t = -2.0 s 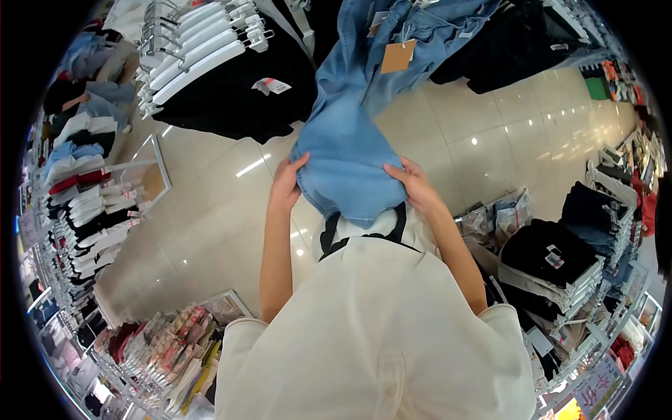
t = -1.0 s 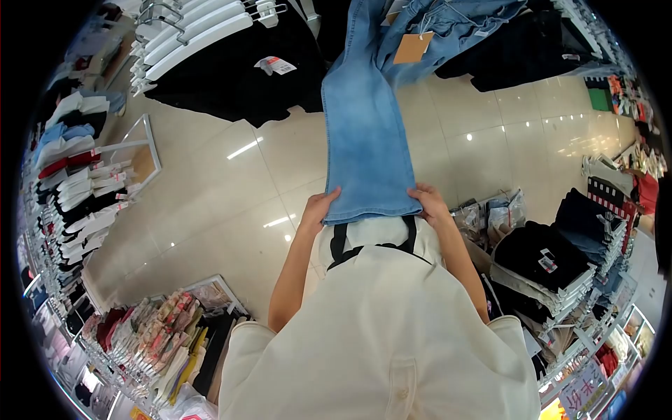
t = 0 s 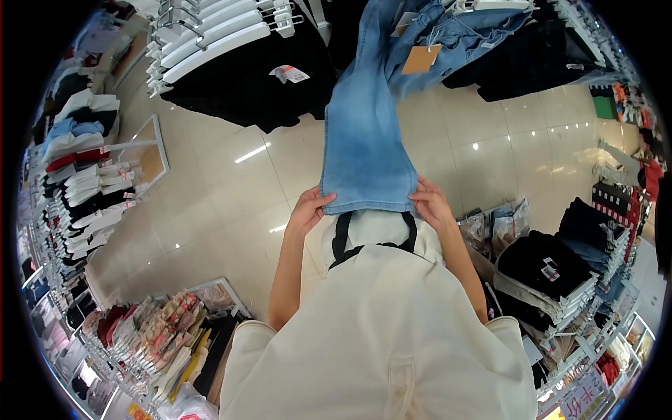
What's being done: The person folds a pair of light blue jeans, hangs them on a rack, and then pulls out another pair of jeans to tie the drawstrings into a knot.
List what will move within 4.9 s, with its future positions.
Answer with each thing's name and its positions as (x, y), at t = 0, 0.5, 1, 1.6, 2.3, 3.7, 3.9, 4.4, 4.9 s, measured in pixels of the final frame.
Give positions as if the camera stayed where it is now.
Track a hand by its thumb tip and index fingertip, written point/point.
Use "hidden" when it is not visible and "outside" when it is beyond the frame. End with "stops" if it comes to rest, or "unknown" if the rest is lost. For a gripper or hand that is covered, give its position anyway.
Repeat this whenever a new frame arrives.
light blue drawstring jeans: (364, 115) (360, 96) (369, 40) (381, 0) outside outside outside outside outside
bunch of blue jeans on white hangers: (457, 40) (457, 40) (457, 40) outside (472, 11) (483, 14) stops
left hand: (334, 194)/(336, 185) (330, 166)/(336, 165) (336, 83)/(345, 80) (377, 21)/(361, 23) outside outside outside outside outside
right hand: (411, 194)/(407, 173) (400, 181)/(398, 182) (411, 140)/(410, 135) outside (423, 26)/(427, 26) (440, 36)/(446, 36) (438, 36)/(445, 35) stops

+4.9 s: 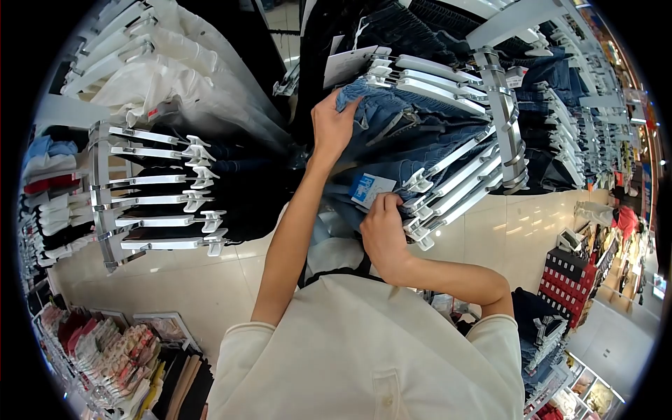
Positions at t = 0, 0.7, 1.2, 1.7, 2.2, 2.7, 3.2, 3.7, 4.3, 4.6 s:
light blue drawstring jeans: (386, 110) (383, 120) (366, 124) (367, 112) (380, 114) (385, 115) (382, 115) (379, 115) stops
left hand: (359, 97)/(356, 90) (358, 114)/(336, 117) (427, 139)/(427, 117) (433, 124)/(421, 116) (444, 105)/(435, 105) (458, 118)/(439, 110) (452, 122)/(435, 112) (447, 118)/(434, 114) (446, 119)/(435, 114) (446, 125)/(427, 107)

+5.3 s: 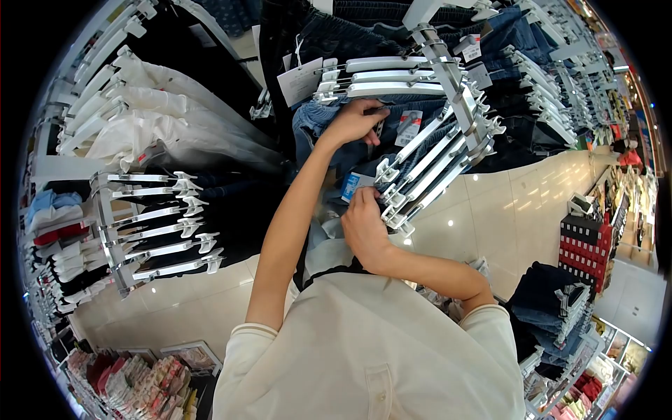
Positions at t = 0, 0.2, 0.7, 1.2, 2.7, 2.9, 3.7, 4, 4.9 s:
light blue drawstring jeans: (336, 118) (332, 119) (342, 116) (342, 114) (350, 130) (347, 129) (338, 123) (341, 123) (345, 126)
left hand: (388, 112)/(384, 110) (383, 111)/(383, 111) (373, 123)/(376, 118) (366, 129)/(370, 121) (354, 164)/(361, 157) (352, 163)/(357, 157) (376, 141)/(365, 135) (370, 135)/(367, 137) (338, 153)/(340, 150)

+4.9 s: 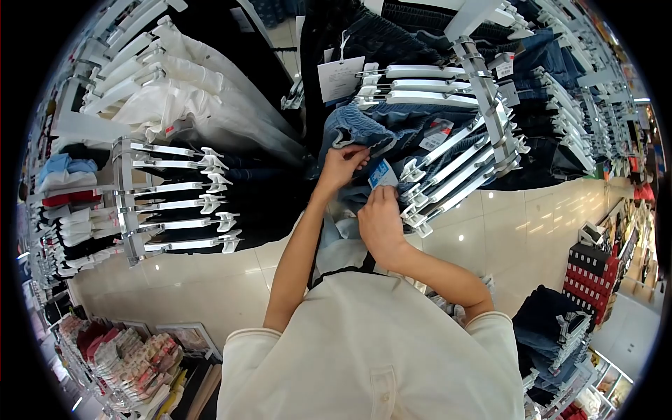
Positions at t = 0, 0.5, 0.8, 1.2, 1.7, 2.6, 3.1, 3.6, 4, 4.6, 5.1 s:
light blue drawstring jeans: (376, 126) (373, 132) (372, 131) (372, 130) (374, 124) (359, 119) (360, 121) (365, 123) (366, 123) (369, 126) (363, 128)
left hand: (366, 152)/(367, 149) (351, 168)/(354, 166) (349, 169)/(354, 165) (388, 168)/(382, 150) (426, 130)/(417, 131) (405, 127)/(405, 142) (383, 124)/(390, 147) (364, 139)/(369, 156) (358, 148)/(366, 158) (354, 162)/(356, 170) (347, 163)/(351, 169)
right hand: (372, 215)/(382, 213) (371, 214)/(380, 211) (371, 213)/(379, 210) (370, 212)/(380, 210) (370, 212)/(379, 210) (371, 214)/(381, 213) (369, 212)/(380, 213) (371, 213)/(379, 211) (370, 212)/(378, 210) (360, 206)/(369, 206) (368, 165)/(384, 149)

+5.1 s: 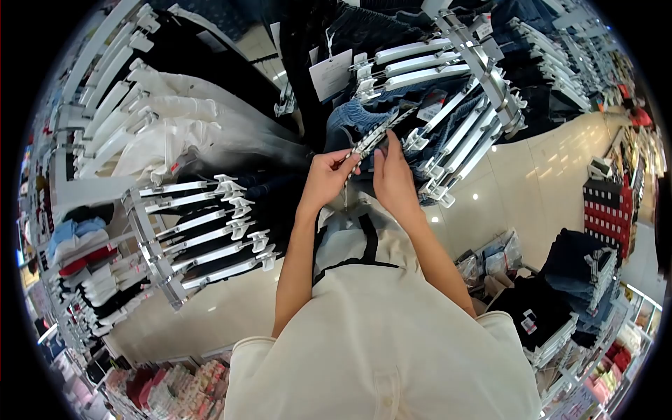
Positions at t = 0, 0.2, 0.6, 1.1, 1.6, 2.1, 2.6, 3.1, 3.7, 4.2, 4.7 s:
light blue drawstring jeans: (365, 118) (361, 123) (356, 125) (354, 122) (368, 122) (373, 124) (378, 128) (372, 129) (372, 129) (404, 123) (406, 131)
left hand: (359, 155)/(364, 159) (364, 163)/(368, 166) (356, 162)/(362, 163) (354, 160)/(360, 160) (340, 154)/(346, 156) (340, 156)/(337, 152) (420, 162)/(409, 145) (420, 162)/(412, 150) (404, 152)/(410, 148) (381, 140)/(395, 148) (406, 101)/(368, 76)
right hand: (379, 152)/(391, 133) (379, 146)/(388, 132) (378, 158)/(381, 145) (371, 159)/(367, 162) (399, 180)/(389, 179) (408, 193)/(402, 185) (390, 199)/(395, 178) (463, 211)/(461, 198) (522, 95)/(518, 86) (482, 65)/(475, 56) (488, 91)/(471, 78)

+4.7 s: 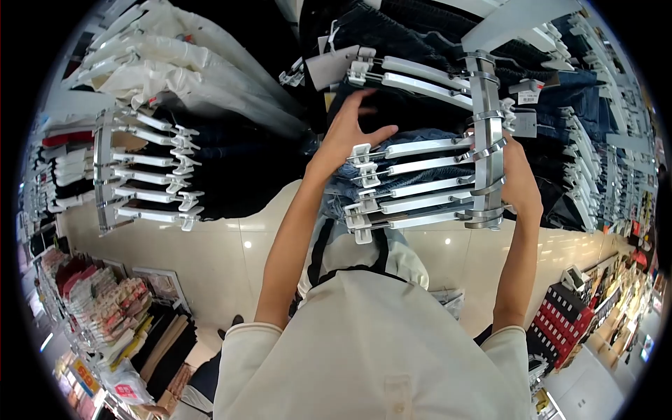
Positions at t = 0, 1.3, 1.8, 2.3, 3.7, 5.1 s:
bunch of blue jeans on white hangers: (420, 191) (405, 194) stops
dark navy jeans: (410, 110) (338, 115) (349, 130) (355, 128) (295, 203) (258, 242)
left hand: (395, 130)/(372, 87) (327, 119)/(307, 105) (323, 145)/(328, 139) (327, 143)/(333, 130) (282, 182)/(282, 189) (233, 246)/(241, 230)
right hand: (490, 164)/(478, 142) (408, 145)/(397, 102) (400, 138)/(408, 123) (405, 139)/(404, 121) (301, 226)/(299, 213) (277, 275)/(273, 267)

